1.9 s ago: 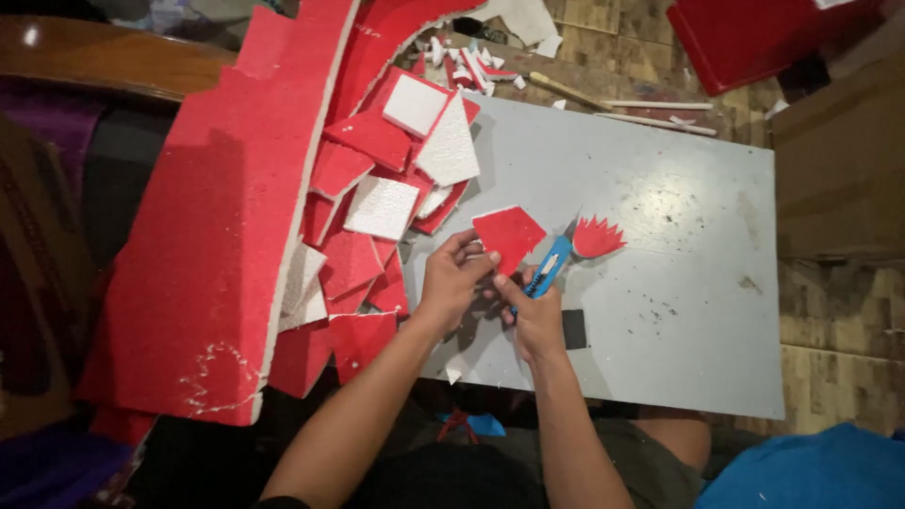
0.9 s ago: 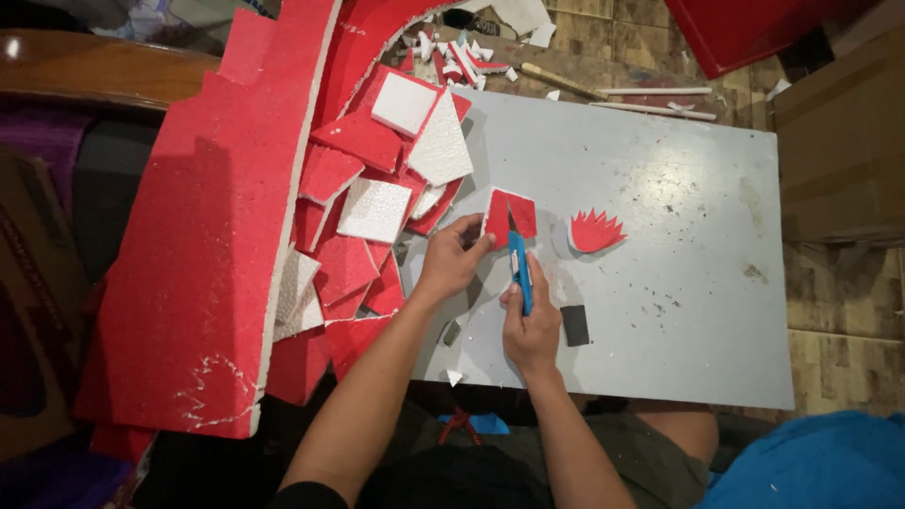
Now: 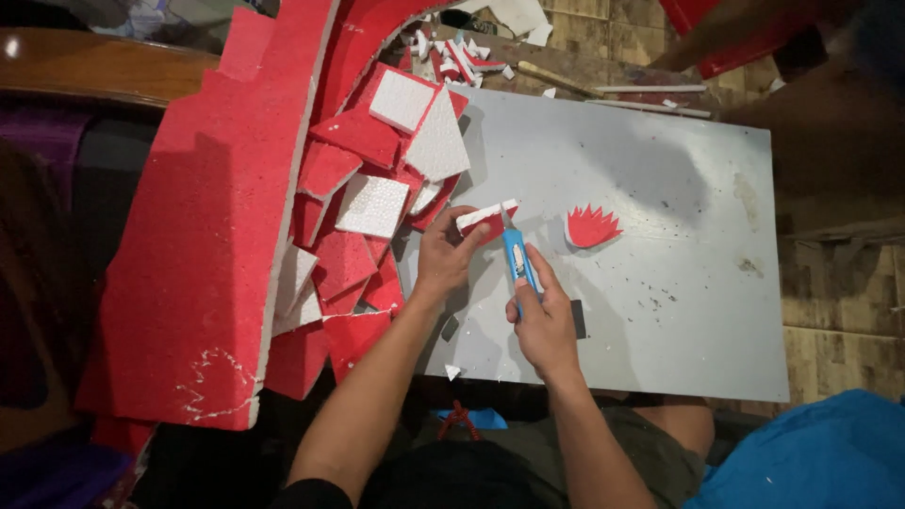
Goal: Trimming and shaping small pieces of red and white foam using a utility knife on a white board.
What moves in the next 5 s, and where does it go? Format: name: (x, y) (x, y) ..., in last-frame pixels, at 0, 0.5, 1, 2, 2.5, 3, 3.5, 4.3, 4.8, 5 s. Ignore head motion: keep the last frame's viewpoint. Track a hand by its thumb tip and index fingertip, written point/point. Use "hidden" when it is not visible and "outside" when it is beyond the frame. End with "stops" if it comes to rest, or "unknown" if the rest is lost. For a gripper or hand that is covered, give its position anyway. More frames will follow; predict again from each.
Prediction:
blue utility knife: (519, 259) (522, 266) (521, 261) (516, 264) (513, 265) (501, 259) (509, 276) (500, 267) (502, 271) (499, 278)
small red and white foam piece: (486, 222) (490, 224) (493, 226) (495, 226) (496, 225) (493, 225) (499, 233) stops
left hand: (488, 225)/(478, 209) (490, 230)/(481, 209) (492, 233)/(483, 212) (494, 233)/(487, 214) (495, 235)/(487, 214) (490, 236)/(483, 215) (493, 240)/(489, 237) stops
right hand: (523, 284)/(525, 248) (528, 284)/(530, 252) (527, 278)/(526, 247) (522, 281)/(522, 249) (517, 282)/(518, 250) (508, 274)/(510, 242) (513, 294)/(521, 260) (507, 287)/(508, 252) (508, 293)/(510, 257) (502, 300)/(511, 260)

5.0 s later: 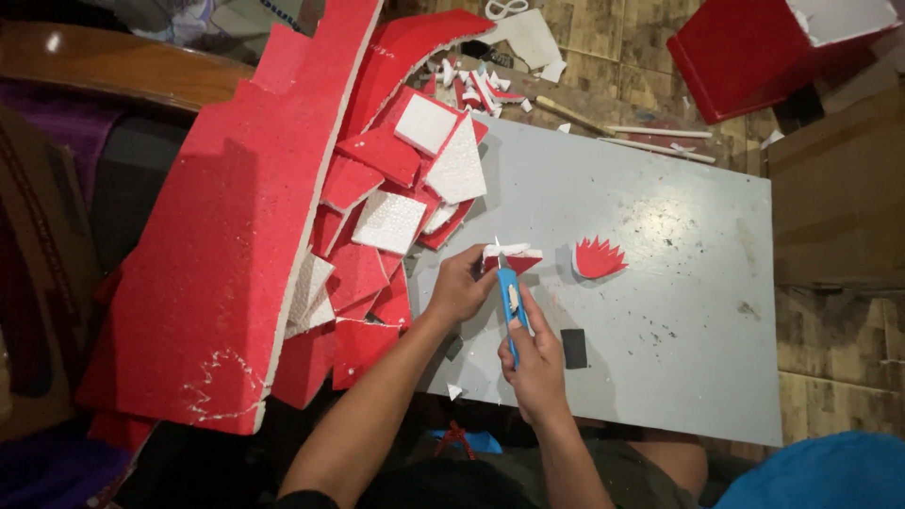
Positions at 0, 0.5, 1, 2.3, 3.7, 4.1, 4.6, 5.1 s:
blue utility knife: (511, 300) (510, 308) (511, 306) (511, 302) (553, 256) (519, 307) stops
right hand: (513, 321)/(523, 284) (514, 330)/(522, 294) (518, 330)/(517, 293) (519, 322)/(517, 285) (534, 275)/(552, 263) (519, 330)/(529, 297) (515, 328)/(522, 296) (521, 343)/(523, 303)

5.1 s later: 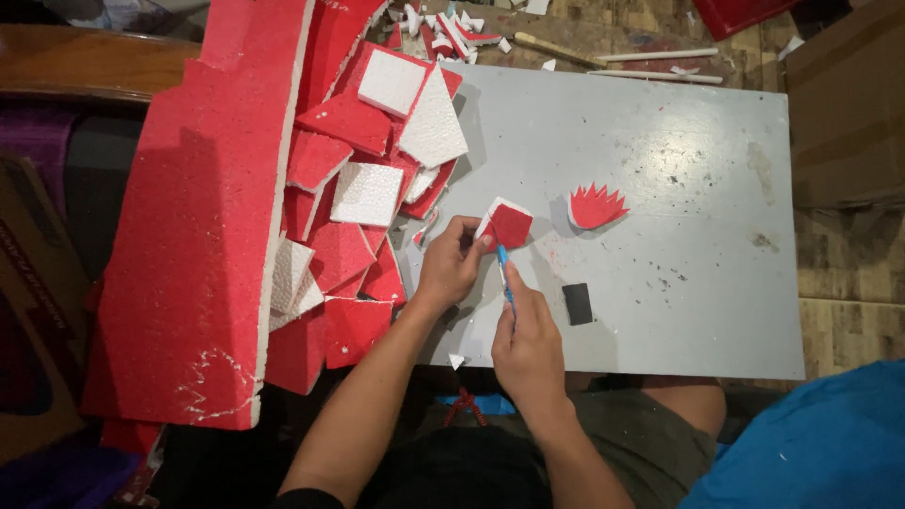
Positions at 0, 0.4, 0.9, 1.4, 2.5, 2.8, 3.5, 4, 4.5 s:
blue utility knife: (505, 269) (506, 266) (501, 258) (503, 258) (523, 254) (516, 240) (522, 265) (590, 286) (533, 234)
small red and white foam piece: (505, 225) (506, 227) (507, 227) (502, 228) (499, 244) (499, 243) (501, 244) (497, 246) (460, 246)
left hand: (487, 237)/(485, 228) (489, 241)/(485, 234) (492, 241)/(486, 234) (478, 231)/(482, 224) (487, 239)/(495, 225) (494, 240)/(498, 229) (495, 237)/(493, 231) (492, 244)/(482, 220) (447, 265)/(425, 238)
right hand: (511, 307)/(509, 265) (515, 310)/(511, 268) (513, 298)/(507, 254) (517, 301)/(509, 254) (530, 286)/(528, 252) (528, 279)/(522, 245) (537, 311)/(531, 274) (573, 314)/(588, 312) (512, 261)/(518, 258)

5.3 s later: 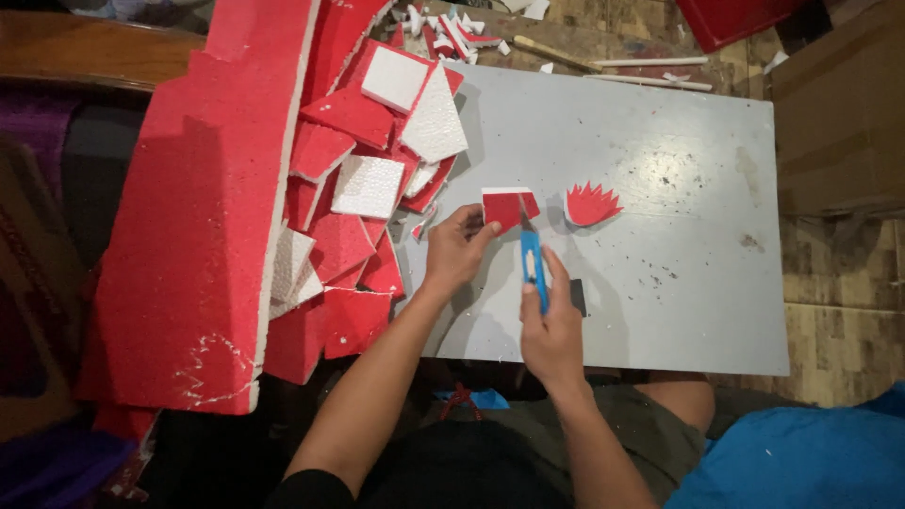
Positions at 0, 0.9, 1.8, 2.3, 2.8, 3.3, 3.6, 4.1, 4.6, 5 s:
blue utility knife: (532, 260) (512, 254) (526, 254) (525, 242) (509, 233) (515, 240) (513, 234) (510, 245) (506, 241) (502, 251)
right hand: (534, 287)/(543, 256) (512, 276)/(521, 234) (530, 288)/(533, 250) (532, 273)/(530, 237) (515, 273)/(514, 229) (521, 277)/(519, 234) (516, 270)/(514, 228) (519, 282)/(516, 240) (511, 273)/(508, 231) (507, 282)/(507, 239)

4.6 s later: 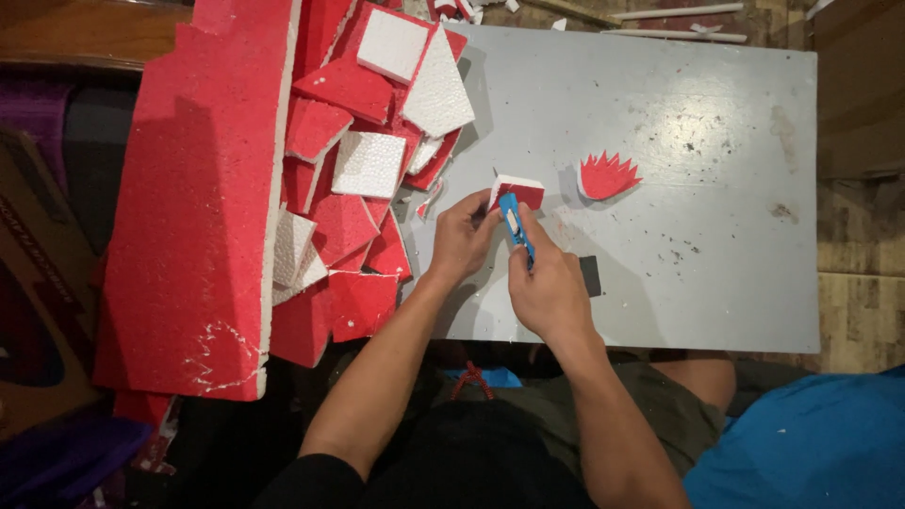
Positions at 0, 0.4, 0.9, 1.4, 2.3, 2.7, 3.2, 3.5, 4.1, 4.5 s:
blue utility knife: (513, 222) (509, 232) (559, 253) (518, 164) (546, 248) (525, 232) (515, 235) stops
small red and white foam piece: (518, 194) (512, 193) (509, 194) (511, 217) (509, 197) stops
left hand: (501, 211)/(500, 192) (496, 209)/(497, 193) (499, 210)/(493, 192) (505, 222)/(505, 207) (497, 206)/(493, 182) (493, 194)/(493, 192) (492, 182)/(494, 182) (493, 181)/(494, 183) (493, 199)/(488, 185) (493, 203)/(489, 188)
right hand: (519, 255)/(516, 211) (514, 265)/(514, 220) (555, 277)/(567, 246) (508, 200)/(526, 176) (540, 270)/(546, 259) (525, 256)/(530, 224) (522, 258)/(521, 228) (521, 258)/(519, 227) (519, 267)/(515, 231) (523, 277)/(519, 235)

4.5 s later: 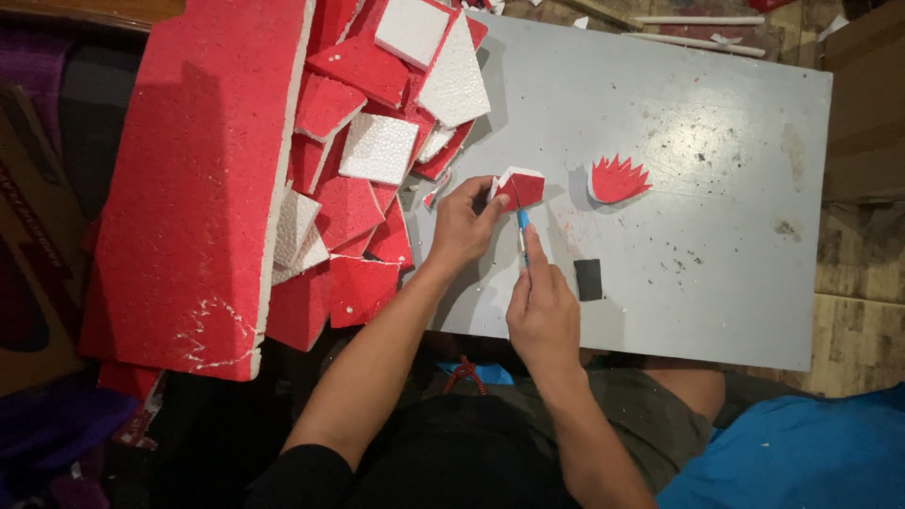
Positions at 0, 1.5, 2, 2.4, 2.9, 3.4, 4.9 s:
blue utility knife: (525, 230) (519, 212) (560, 251) (533, 233) (530, 233) (534, 234) (528, 230)
right hand: (530, 273)/(530, 230) (530, 250)/(523, 209) (571, 297)/(566, 244) (538, 273)/(544, 218) (535, 271)/(540, 218) (541, 272)/(542, 222) (540, 269)/(535, 219)

